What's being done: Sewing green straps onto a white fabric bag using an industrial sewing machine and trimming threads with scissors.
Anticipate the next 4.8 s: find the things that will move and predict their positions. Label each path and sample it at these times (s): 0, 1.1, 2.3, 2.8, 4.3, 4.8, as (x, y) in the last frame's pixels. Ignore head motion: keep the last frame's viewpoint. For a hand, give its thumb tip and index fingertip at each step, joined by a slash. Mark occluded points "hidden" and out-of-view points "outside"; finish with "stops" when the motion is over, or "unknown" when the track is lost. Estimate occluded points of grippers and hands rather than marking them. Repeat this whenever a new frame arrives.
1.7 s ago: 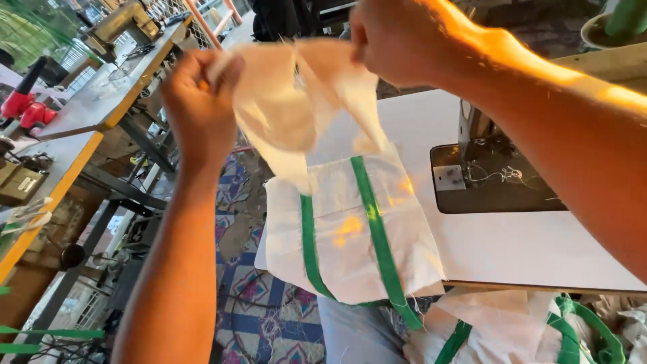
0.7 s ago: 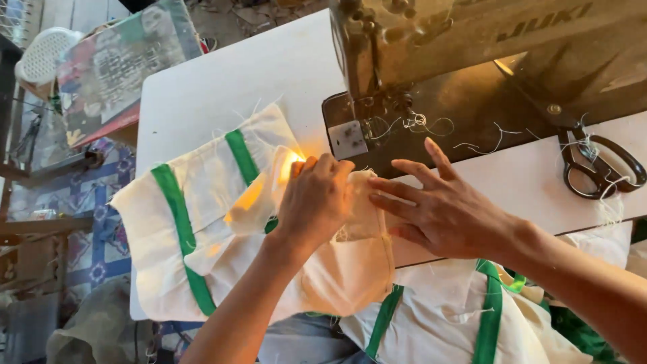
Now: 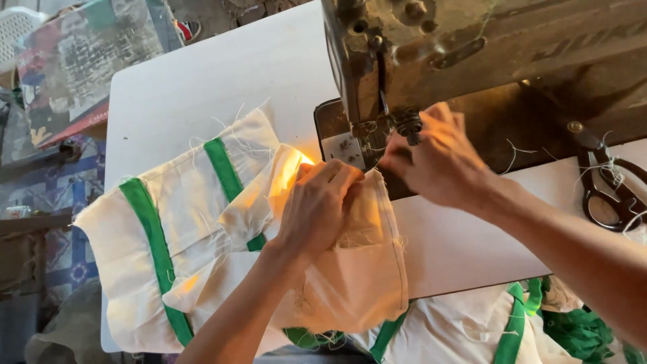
cream fabric piece: (313, 258) (322, 251) (324, 243) (324, 242) (325, 236) (326, 236)
left hand: (359, 180)/(360, 181) (362, 171)/(359, 169) (371, 182)/(360, 162) (371, 181)/(362, 160) (373, 180)/(375, 170) (375, 182)/(379, 171)
right hand: (390, 167)/(400, 166) (376, 170)/(375, 167) (383, 153)/(388, 152) (383, 154)/(393, 147) unknown

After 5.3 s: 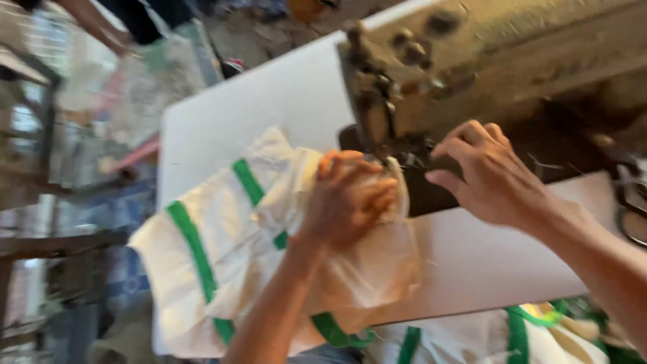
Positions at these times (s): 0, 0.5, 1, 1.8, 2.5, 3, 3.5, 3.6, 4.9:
cream fabric piece: (334, 253) (319, 231) (323, 235) (324, 241) (349, 240) (361, 244) (365, 240) (366, 237) (355, 236)
left hand: (384, 196)/(391, 182) (404, 229)/(407, 208) (404, 230)/(407, 209) (390, 235)/(394, 212) (338, 214)/(346, 204) (364, 212)/(370, 185) (364, 208)/(364, 188) (353, 191)/(370, 167) (389, 226)/(391, 211)
right hand: (432, 176)/(451, 162) (446, 148)/(463, 147) (496, 215)/(518, 215) (421, 261)/(405, 213) (418, 225)/(404, 214) (420, 229)/(417, 223) (420, 227)/(412, 221) (420, 230)/(417, 225) (413, 249)/(406, 216)

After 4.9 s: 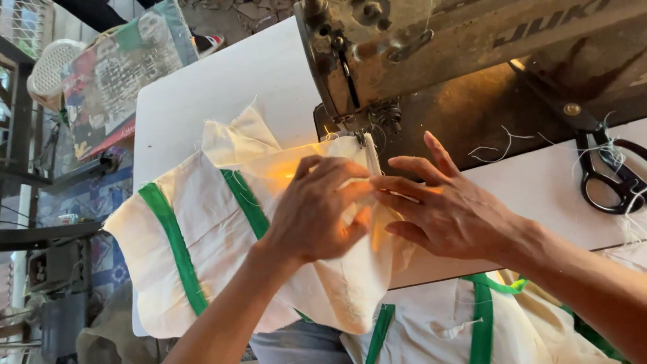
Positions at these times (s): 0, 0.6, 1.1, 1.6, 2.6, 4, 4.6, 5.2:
cream fabric piece: (329, 217) (334, 215) (331, 220) (342, 206) (335, 225) (330, 206) (325, 200) (328, 201)
left hand: (362, 206)/(365, 190) (362, 210)/(374, 183) (312, 189)/(310, 179) (343, 184)/(339, 186) (322, 175)/(321, 188) (376, 226)/(373, 187) (363, 186)/(355, 174) (342, 174)/(337, 173)
right hand: (387, 228)/(380, 195) (385, 226)/(378, 186) (387, 196)/(377, 183) (385, 201)/(382, 190) (389, 206)/(370, 181) (390, 227)/(379, 181) (390, 193)/(381, 170) (388, 217)/(384, 188)

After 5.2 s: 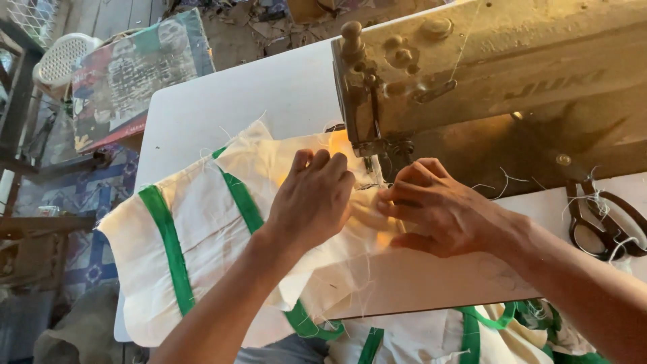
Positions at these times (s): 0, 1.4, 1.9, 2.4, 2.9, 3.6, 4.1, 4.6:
cream fabric piece: (329, 222) (303, 183) (300, 177) (295, 166) (297, 165) (295, 154) (299, 144) (296, 140)
left hand: (344, 198)/(339, 196) (366, 222)/(369, 184) (366, 201)/(364, 177) (368, 201)/(365, 176) (366, 218)/(373, 188) (361, 208)/(363, 179) (358, 202)/(362, 177) (355, 195)/(360, 168)
right hand: (386, 245)/(385, 216) (384, 237)/(379, 198) (381, 235)/(371, 187) (386, 239)/(378, 199) (390, 239)/(372, 196) (430, 233)/(422, 168) unknown

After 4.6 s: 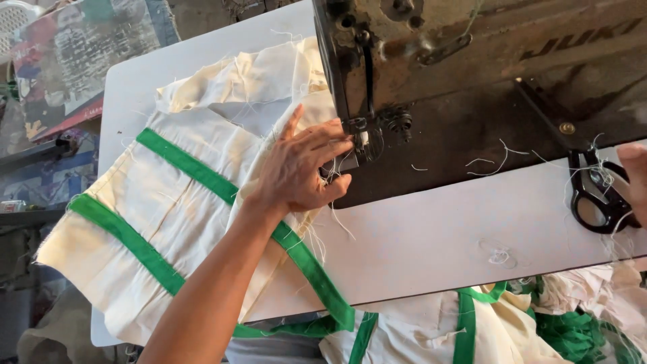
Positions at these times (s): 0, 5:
cream fabric piece: (278, 116) outside
left hand: (348, 176)/(351, 145) outside

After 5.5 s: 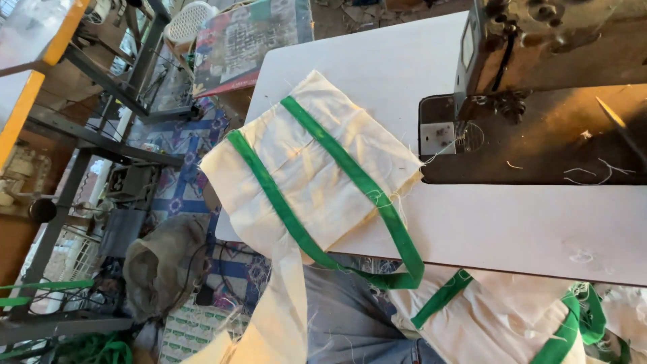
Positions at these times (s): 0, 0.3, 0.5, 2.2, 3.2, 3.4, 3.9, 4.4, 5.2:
cream fabric piece: (268, 329) (202, 341) (326, 277) (347, 328) (373, 284) stops
white bag with green straps: (308, 172) (308, 172) (307, 162) (310, 172) (317, 166) (314, 160) (314, 162) (310, 165) (310, 174)
left hand: (199, 304)/(205, 294) (220, 270)/(228, 262) (314, 188)/(320, 184) (353, 121)/(331, 113) (353, 244)/(366, 217) (340, 217)/(351, 199) (332, 225)/(328, 226) (340, 230)/(338, 222) (359, 244)/(365, 243)
right hand: (595, 228)/(594, 208) (476, 245)/(474, 222) (382, 269)/(376, 245) outside (413, 216)/(402, 217) (405, 196)/(396, 194) (413, 210)/(413, 188) (408, 162)/(399, 150) (396, 141)/(400, 152)

